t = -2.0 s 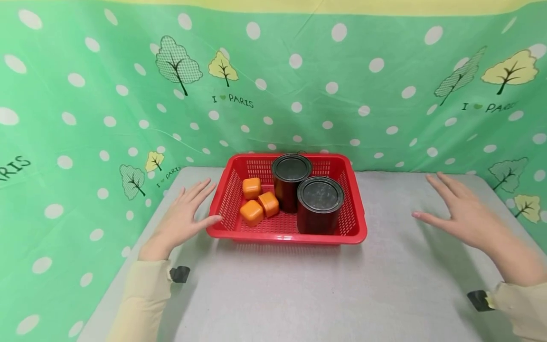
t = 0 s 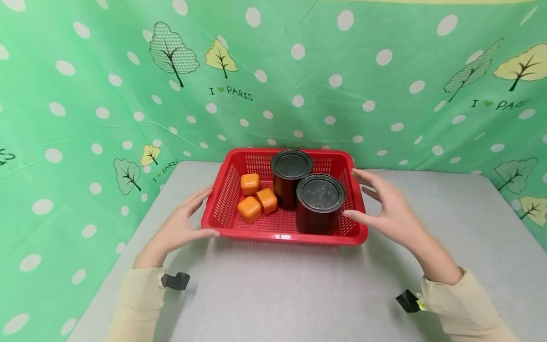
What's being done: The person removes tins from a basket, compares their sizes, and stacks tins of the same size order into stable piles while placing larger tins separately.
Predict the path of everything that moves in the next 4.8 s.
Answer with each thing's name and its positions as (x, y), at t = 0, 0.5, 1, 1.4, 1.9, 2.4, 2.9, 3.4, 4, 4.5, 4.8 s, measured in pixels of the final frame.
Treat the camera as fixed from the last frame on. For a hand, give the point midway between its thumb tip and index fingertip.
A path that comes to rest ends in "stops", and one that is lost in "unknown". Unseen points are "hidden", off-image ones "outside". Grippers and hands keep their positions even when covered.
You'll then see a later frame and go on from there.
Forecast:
larger black cylindrical tin: (320, 204) (320, 204) (320, 204) (320, 204) (317, 205) (318, 205) (323, 199) (338, 185) (374, 176) (402, 177) (417, 177)
right hand: (346, 191) (339, 191) (334, 190) (328, 191) (325, 194) (325, 193) (334, 185) (358, 171) (401, 164) (430, 166) (446, 167)

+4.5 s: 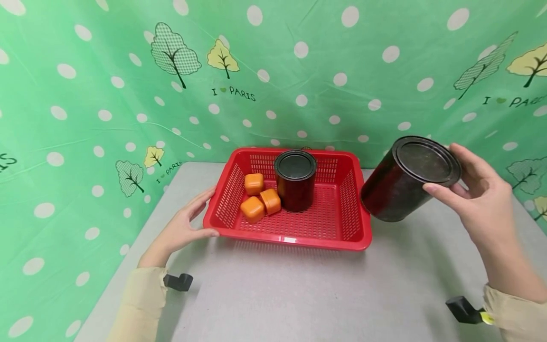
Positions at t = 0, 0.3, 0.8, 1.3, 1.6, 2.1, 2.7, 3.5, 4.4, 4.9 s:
larger black cylindrical tin: (409, 179) (425, 178) (451, 180) (470, 182) (476, 185) (479, 188) stops
right hand: (439, 167) (456, 168) (486, 170) (508, 172) (516, 174) (521, 177) (512, 180) (507, 169) (427, 166) (384, 164)

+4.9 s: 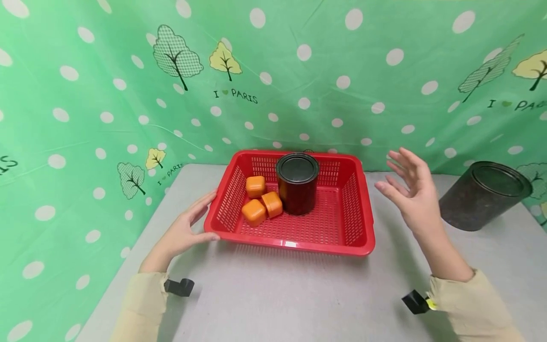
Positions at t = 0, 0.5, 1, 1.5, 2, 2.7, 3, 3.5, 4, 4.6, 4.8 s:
smaller black cylindrical tin: (297, 183) (297, 183) (297, 183) (297, 183) (297, 183) (297, 183) (298, 184) (295, 184) (292, 185) (285, 184) (284, 185)
right hand: (387, 166) (355, 165) (332, 156) (316, 160) (315, 164) (308, 174) (306, 176) (302, 177) (303, 175) (295, 170) (291, 163)

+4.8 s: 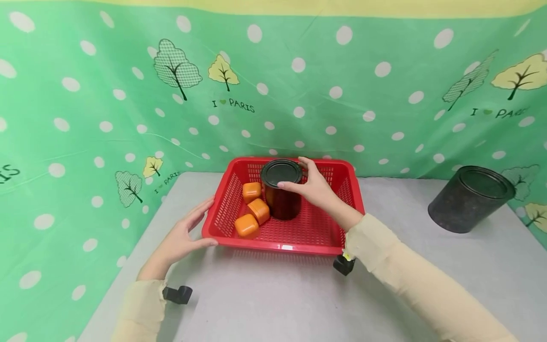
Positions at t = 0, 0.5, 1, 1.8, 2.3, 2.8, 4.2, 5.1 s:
smaller black cylindrical tin: (282, 190) (281, 190) (282, 190) (311, 185) (355, 176) (405, 162) (416, 178) (409, 183)
right hand: (288, 169) (280, 169) (281, 174) (316, 166) (368, 157) (423, 145) (437, 163) (432, 166)

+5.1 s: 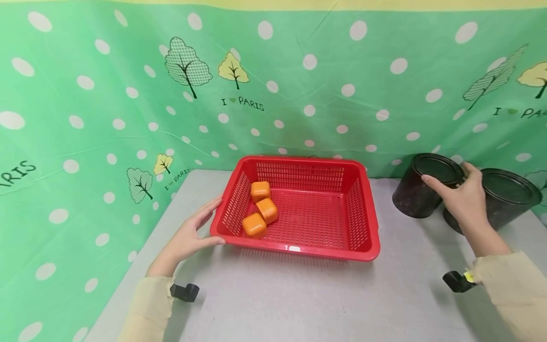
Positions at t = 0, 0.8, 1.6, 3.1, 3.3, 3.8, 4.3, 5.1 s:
small orange square tin: (268, 211) (268, 211) (268, 211) (268, 211) (268, 211) (268, 211) (269, 212) (261, 201)
right hand: (450, 169) (435, 154) (346, 148) (263, 196) (262, 198) (261, 208) (264, 209) (262, 196)

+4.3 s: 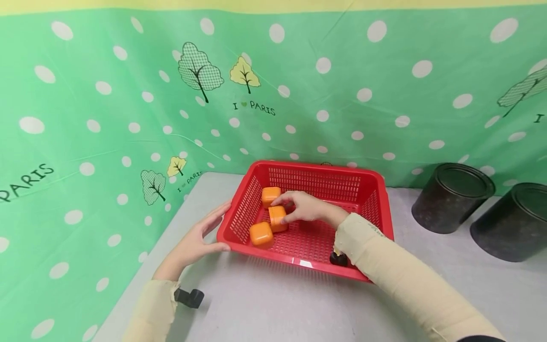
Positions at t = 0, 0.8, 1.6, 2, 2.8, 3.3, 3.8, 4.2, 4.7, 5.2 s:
small orange square tin: (278, 219) (269, 207) (291, 168) (348, 165) (449, 212) (448, 230) (448, 240) (450, 245) (453, 248) (453, 250)
right hand: (273, 215) (271, 202) (299, 162) (359, 162) (465, 215) (464, 235) (461, 244) (463, 251) (465, 254) (474, 244)

